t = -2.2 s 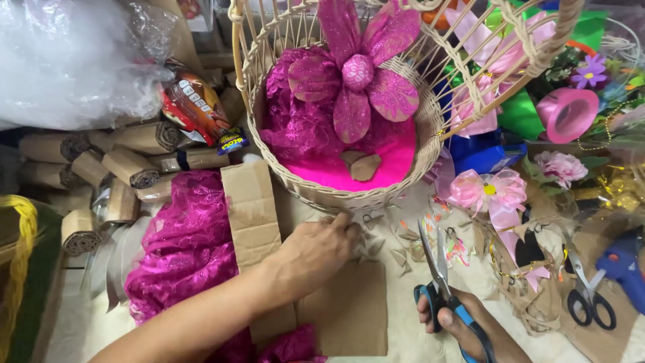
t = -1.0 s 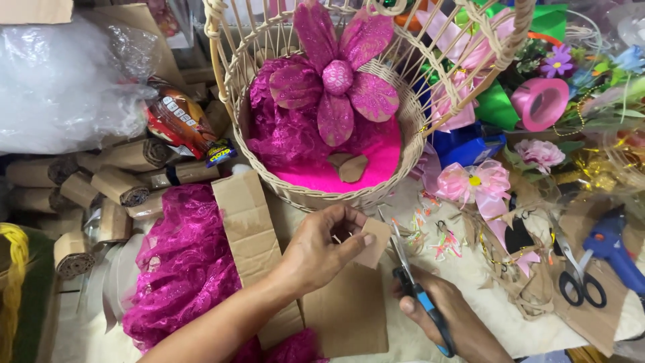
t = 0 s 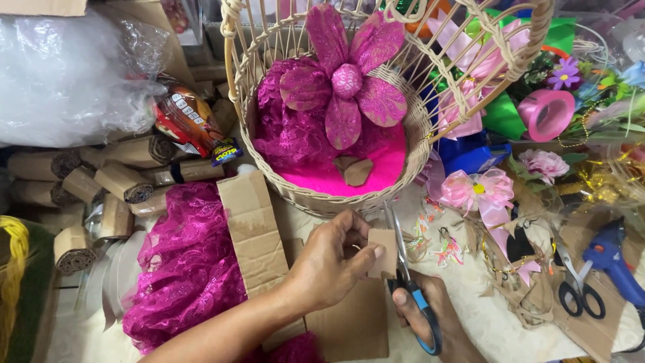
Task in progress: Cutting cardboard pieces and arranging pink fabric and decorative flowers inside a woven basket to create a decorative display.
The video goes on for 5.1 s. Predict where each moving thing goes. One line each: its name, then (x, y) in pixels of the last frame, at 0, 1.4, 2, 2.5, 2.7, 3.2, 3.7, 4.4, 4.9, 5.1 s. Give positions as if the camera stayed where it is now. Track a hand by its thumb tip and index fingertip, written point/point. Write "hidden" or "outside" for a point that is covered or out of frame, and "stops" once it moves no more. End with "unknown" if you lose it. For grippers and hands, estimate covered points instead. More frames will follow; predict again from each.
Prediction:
blue and black handled scissors: (403, 272) (405, 279) (405, 282) (405, 287) (408, 286) (410, 286) (416, 284) (407, 276) (406, 284) (409, 289)
small cardboard petal piece: (381, 253) (378, 267) (378, 271) (376, 274) (376, 271) (379, 270) (380, 253) (379, 264) (377, 270) (379, 273)
left hand: (379, 248)/(365, 242) (379, 265)/(370, 263) (381, 274)/(381, 272) (382, 279)/(373, 279) (380, 276)/(373, 276) (379, 279)/(372, 276) (381, 254)/(382, 247) (385, 264)/(377, 266) (380, 268)/(374, 268) (382, 270)/(370, 270)
right hand: (395, 293)/(401, 305) (407, 314)/(405, 312) (413, 320)/(411, 315) (412, 323)/(420, 315) (421, 321)/(408, 320) (416, 322)/(420, 317) (414, 310)/(426, 314) (409, 310)/(420, 303) (402, 311)/(416, 308) (409, 320)/(417, 312)

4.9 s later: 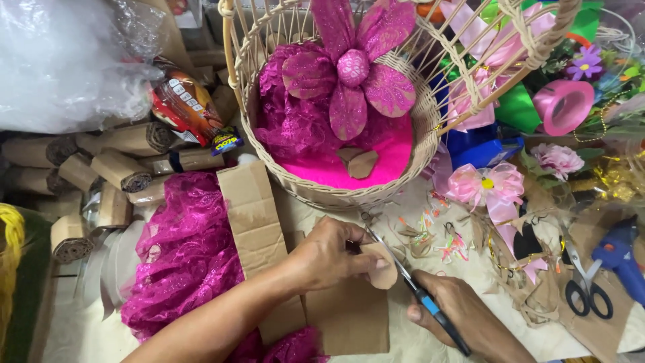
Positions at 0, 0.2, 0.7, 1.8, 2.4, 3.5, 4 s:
blue and black handled scissors: (409, 279) (412, 285) (414, 286) (418, 297) (428, 282) (413, 289) (410, 283)
small cardboard petal piece: (380, 265) (382, 267) (385, 268) (397, 289) (385, 260) (363, 259) (365, 258)
left hand: (383, 263)/(377, 263) (386, 265)/(373, 265) (388, 268)/(373, 271) (402, 285)/(393, 304) (392, 275)/(380, 274) (363, 267)/(335, 274) (368, 267)/(335, 273)
right hand: (404, 307)/(418, 304) (412, 318)/(419, 308) (408, 312)/(426, 316) (415, 326)/(411, 318) (414, 312)/(419, 306) (414, 321)/(419, 309) (410, 312)/(426, 308)

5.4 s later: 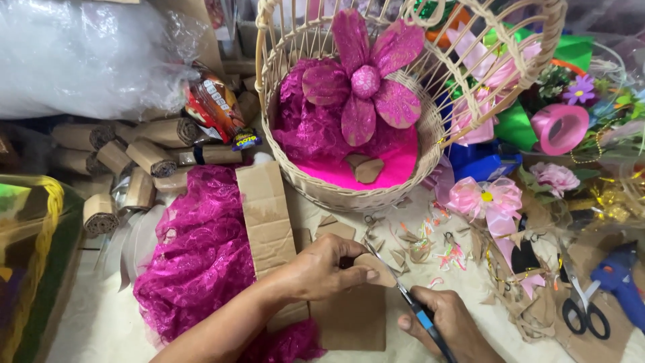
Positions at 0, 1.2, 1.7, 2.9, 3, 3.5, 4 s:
blue and black handled scissors: (408, 297) (424, 290) (418, 291) (407, 286) stops
small cardboard petal piece: (376, 270) (363, 172) stops
small cardboard petal piece: (337, 231) (337, 231) hidden (386, 264) (385, 264) (384, 272) (385, 272)
left hand: (376, 274)/(359, 282) (375, 166)/(366, 130) (335, 232)/(339, 231) (384, 257)/(362, 258) (383, 256)/(365, 255) (382, 264)/(375, 262) (382, 266)/(372, 259)
right hand: (396, 317)/(426, 320) (413, 315)/(418, 318) (409, 314)/(412, 314) (402, 315)/(387, 306) (401, 311)/(394, 317) (406, 318)/(401, 318) (406, 314)/(405, 319)

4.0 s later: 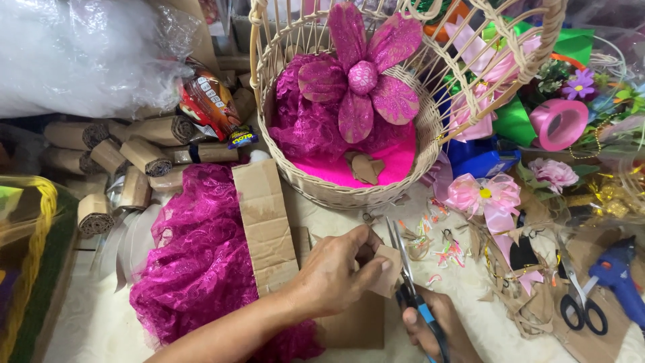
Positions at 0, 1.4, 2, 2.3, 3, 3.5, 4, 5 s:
small cardboard petal piece: (386, 270) (375, 256) (377, 261) (382, 256) (383, 248) (375, 257) (376, 253) (385, 272)
left hand: (383, 263)/(373, 257) (380, 264)/(373, 251) (381, 266)/(372, 260) (384, 258)/(378, 258) (387, 256)/(390, 249) (380, 258)/(376, 256) (382, 253)/(377, 257) (390, 273)/(380, 280)
right hand: (407, 311)/(406, 316) (422, 310)/(403, 308) (411, 310)/(410, 313) (408, 306)/(420, 313) (411, 306)/(426, 313) (408, 311)/(410, 308) (399, 305)/(404, 303) (397, 312)/(404, 323)

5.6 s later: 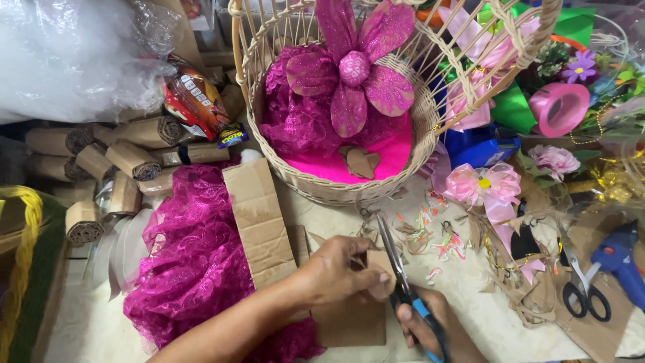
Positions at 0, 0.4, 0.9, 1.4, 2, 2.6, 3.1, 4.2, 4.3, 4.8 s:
blue and black handled scissors: (403, 283) (413, 283) (410, 290) (404, 293) (405, 286) (433, 284) (405, 261) (400, 229) stops
small cardboard petal piece: (380, 273) (370, 254) (369, 268) (373, 278) (374, 265) (363, 234) (347, 204) (271, 193) (249, 205) (267, 230)
long creased cardboard strip: (263, 240) (263, 240) (263, 240) (263, 240) (263, 240) (263, 240) (263, 240) (263, 240) (263, 240) (275, 250)
left hand: (388, 277)/(381, 275) (369, 261)/(368, 265) (364, 274)/(358, 278) (367, 283)/(349, 285) (371, 256)/(361, 275) (351, 237)/(367, 220) (333, 203)/(349, 182) (255, 202)/(272, 180) (256, 217)/(262, 212) (243, 224)/(253, 220)
right hand: (399, 309)/(401, 315) (414, 314)/(409, 309) (405, 325)/(427, 313) (396, 328)/(426, 318) (398, 309)/(424, 318) (419, 308)/(431, 300) (407, 287)/(428, 264) (418, 249)/(419, 216) (417, 247)/(416, 218) (419, 245)/(414, 222)

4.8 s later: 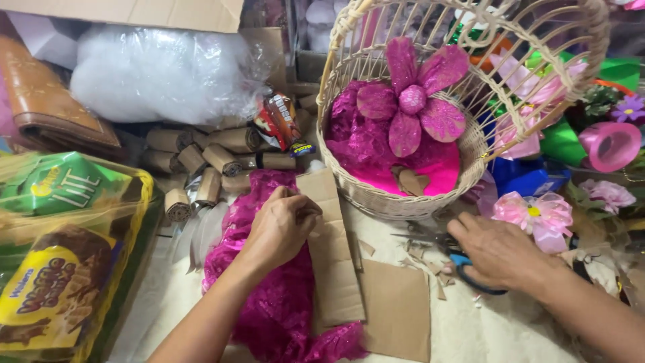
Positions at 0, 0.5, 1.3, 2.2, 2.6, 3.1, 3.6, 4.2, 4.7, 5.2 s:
small cardboard petal piece: (336, 221) (356, 246) (413, 188) stops
long creased cardboard strip: (332, 247) (354, 260) (353, 262) (397, 270) (429, 116) (186, 81) (226, 72) (171, 122) (171, 139) (171, 139)
square cardboard sheet: (392, 310) (392, 310) (392, 310) (376, 311) (402, 173) (243, 125) (230, 129) (208, 133) (210, 148) (210, 148)
left hand: (311, 218)/(317, 217) (356, 240)/(363, 235) (338, 249)/(344, 198) (346, 297)/(336, 218) (325, 251)/(305, 199) (298, 226)/(262, 179) (248, 207)/(241, 175) (210, 237)/(184, 206) (285, 247)/(269, 208) (365, 281)/(383, 249)
right hand: (466, 264)/(462, 240) (425, 270)/(420, 242) (424, 201)/(422, 182) (401, 275)/(416, 258) (472, 179)/(494, 176) (247, 80)/(220, 61) (271, 100)/(253, 73) (202, 108)/(176, 58) (370, 265)/(353, 247) (483, 286)/(471, 236)

